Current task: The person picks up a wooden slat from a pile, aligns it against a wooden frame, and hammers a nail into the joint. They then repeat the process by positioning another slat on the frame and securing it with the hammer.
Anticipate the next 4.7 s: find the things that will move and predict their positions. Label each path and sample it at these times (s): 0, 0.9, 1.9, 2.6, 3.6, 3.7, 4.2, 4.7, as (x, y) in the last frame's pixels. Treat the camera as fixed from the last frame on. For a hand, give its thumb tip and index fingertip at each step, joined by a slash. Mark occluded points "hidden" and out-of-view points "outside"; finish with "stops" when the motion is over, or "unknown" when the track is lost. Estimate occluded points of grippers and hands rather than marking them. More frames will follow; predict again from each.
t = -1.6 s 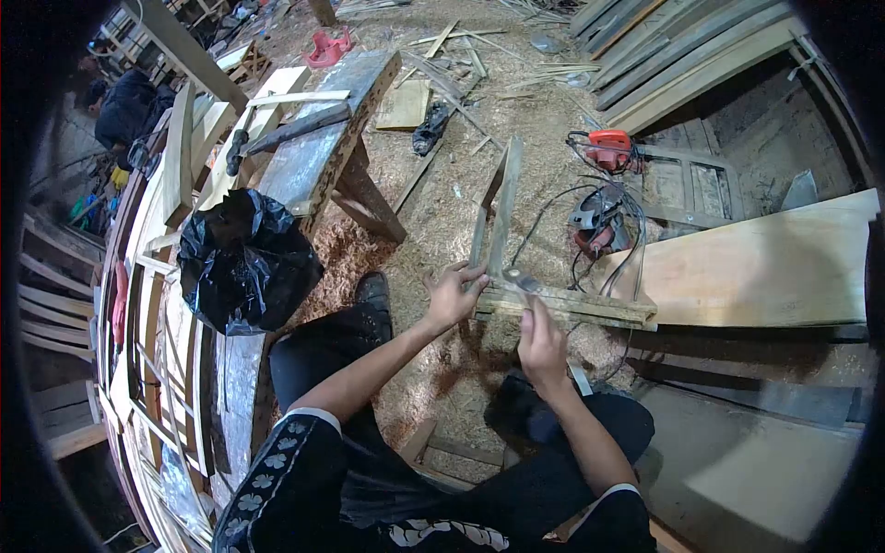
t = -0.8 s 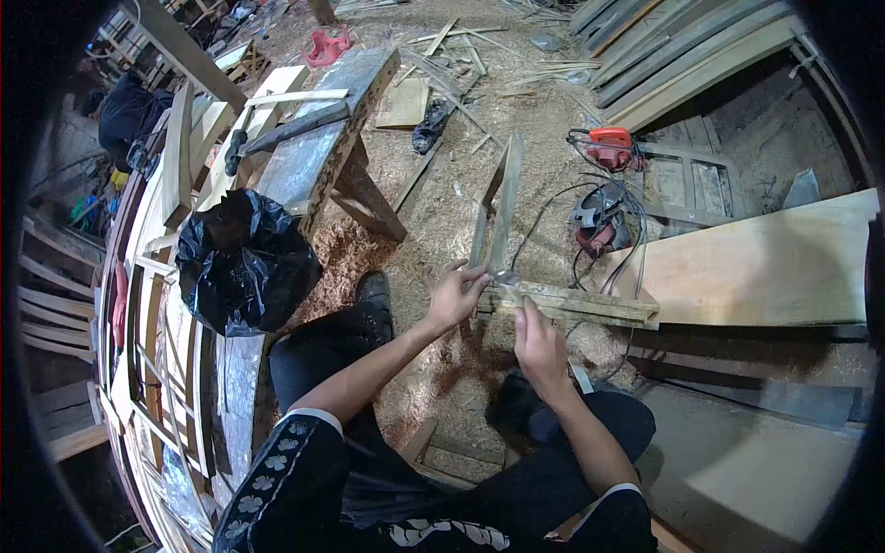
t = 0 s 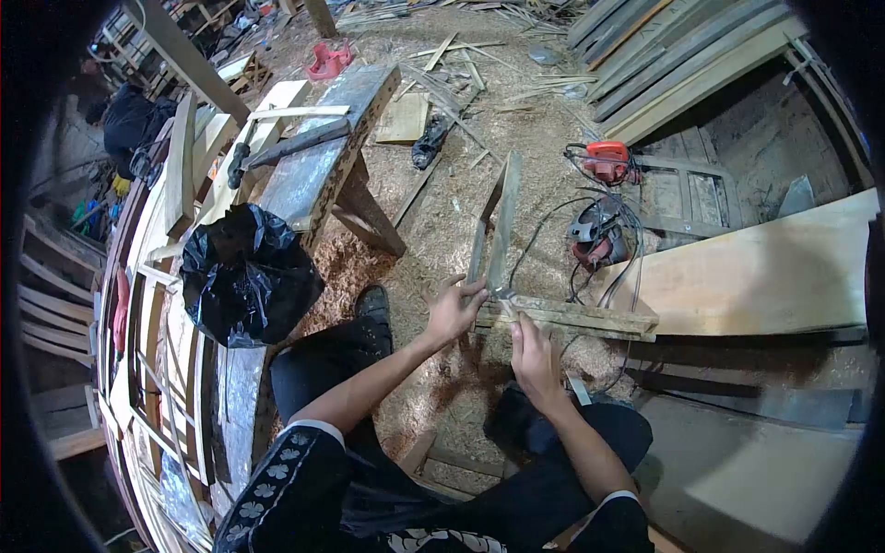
small hammer with wooden handle: (509, 307) (511, 301) (507, 303) (515, 310) (516, 276) stops
right hand: (516, 327)/(522, 314) (513, 326)/(521, 308) (514, 325)/(523, 310) (524, 329)/(526, 322) (513, 293)/(527, 275) stops

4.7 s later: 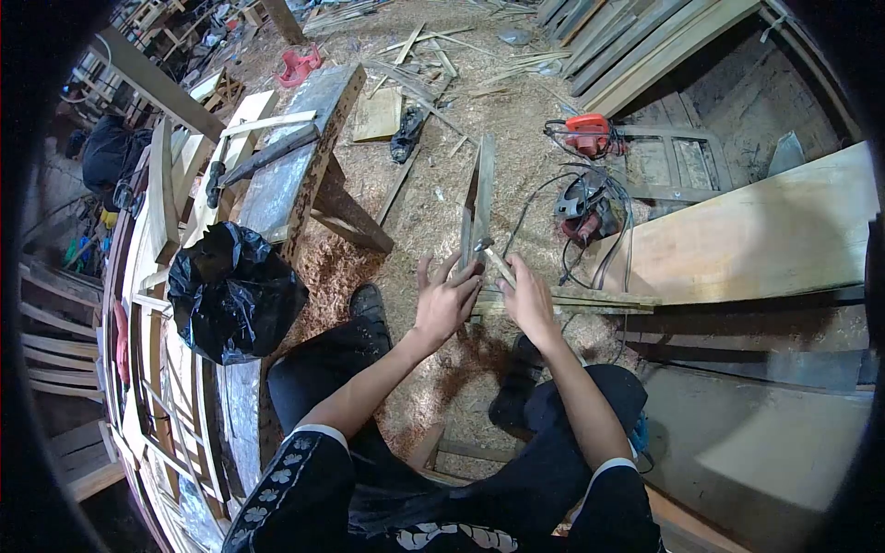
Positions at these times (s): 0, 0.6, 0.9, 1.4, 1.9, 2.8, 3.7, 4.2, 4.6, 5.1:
small hammer with wooden handle: (498, 263) (500, 263) (499, 262) (499, 262) (509, 262) (500, 288) (495, 292) (495, 293) (505, 288) (503, 286)
left hand: (476, 290)/(478, 278) (473, 283)/(472, 257) (480, 291)/(482, 278) stops
right hand: (502, 282)/(508, 260) (503, 282)/(511, 262) (503, 280)/(510, 260) (503, 280)/(511, 259) (508, 277)/(518, 267) (504, 306)/(509, 292) (505, 308)/(509, 287) stops

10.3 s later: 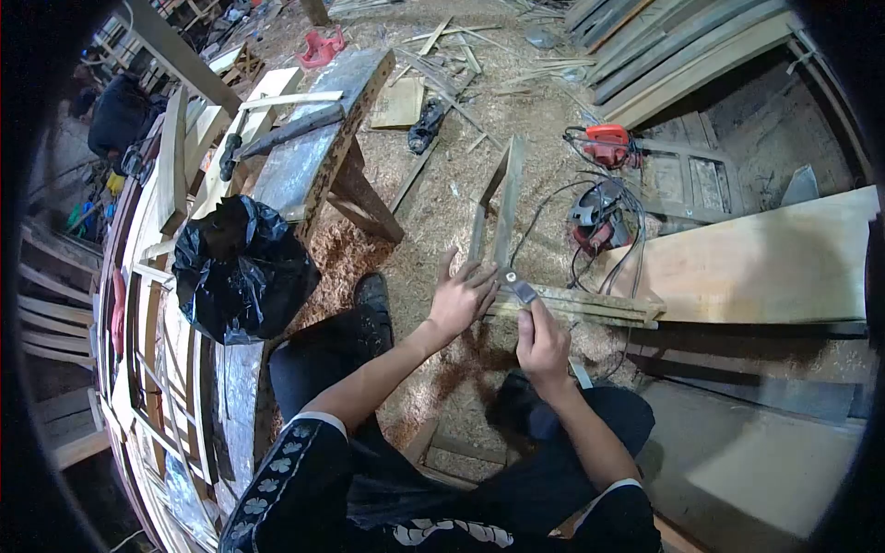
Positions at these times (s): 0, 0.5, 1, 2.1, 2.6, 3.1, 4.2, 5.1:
small hammer with wooden handle: (523, 292) (531, 286) (525, 278) (512, 262) (510, 263) (503, 262) (493, 260) (496, 261)
left hand: (488, 293)/(493, 281) (491, 292)/(496, 276) (488, 284)/(489, 274) (469, 295)/(465, 266) (475, 296)/(470, 258) (468, 275)/(466, 261) stops
right hand: (518, 313)/(525, 287) (529, 303)/(537, 287) (526, 294)/(534, 281) (506, 278)/(524, 261) (504, 279)/(520, 260) (501, 277)/(517, 263) (496, 278)/(506, 259) (496, 278)/(509, 262)

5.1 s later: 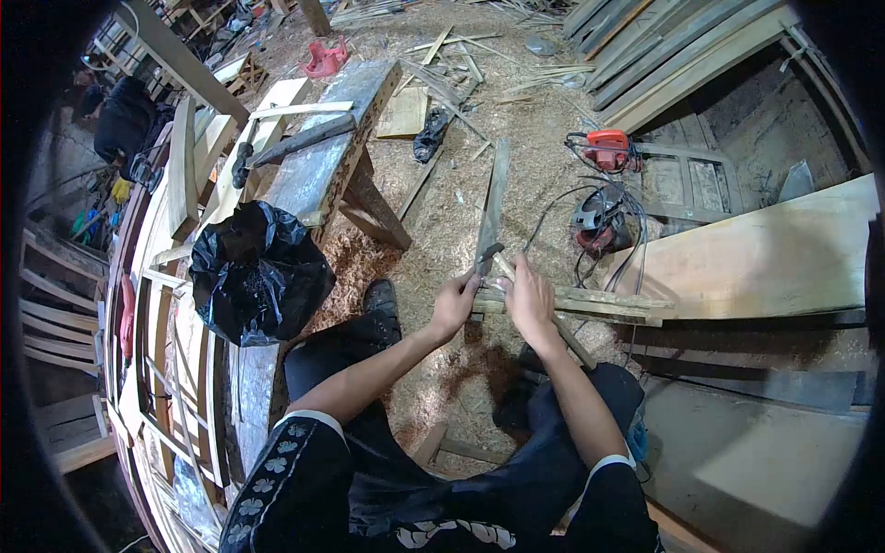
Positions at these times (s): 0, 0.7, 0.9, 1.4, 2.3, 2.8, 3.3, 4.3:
small hammer with wooden handle: (503, 264) (502, 263) (503, 265) (504, 265) (503, 262) (503, 263) (508, 258) (498, 284)
right hand: (504, 280)/(516, 265) (502, 280)/(514, 266) (503, 281)/(515, 267) (506, 282)/(516, 266) (503, 275)/(516, 260) (501, 278)/(515, 263) (510, 270)/(522, 256) (503, 299)/(509, 282)

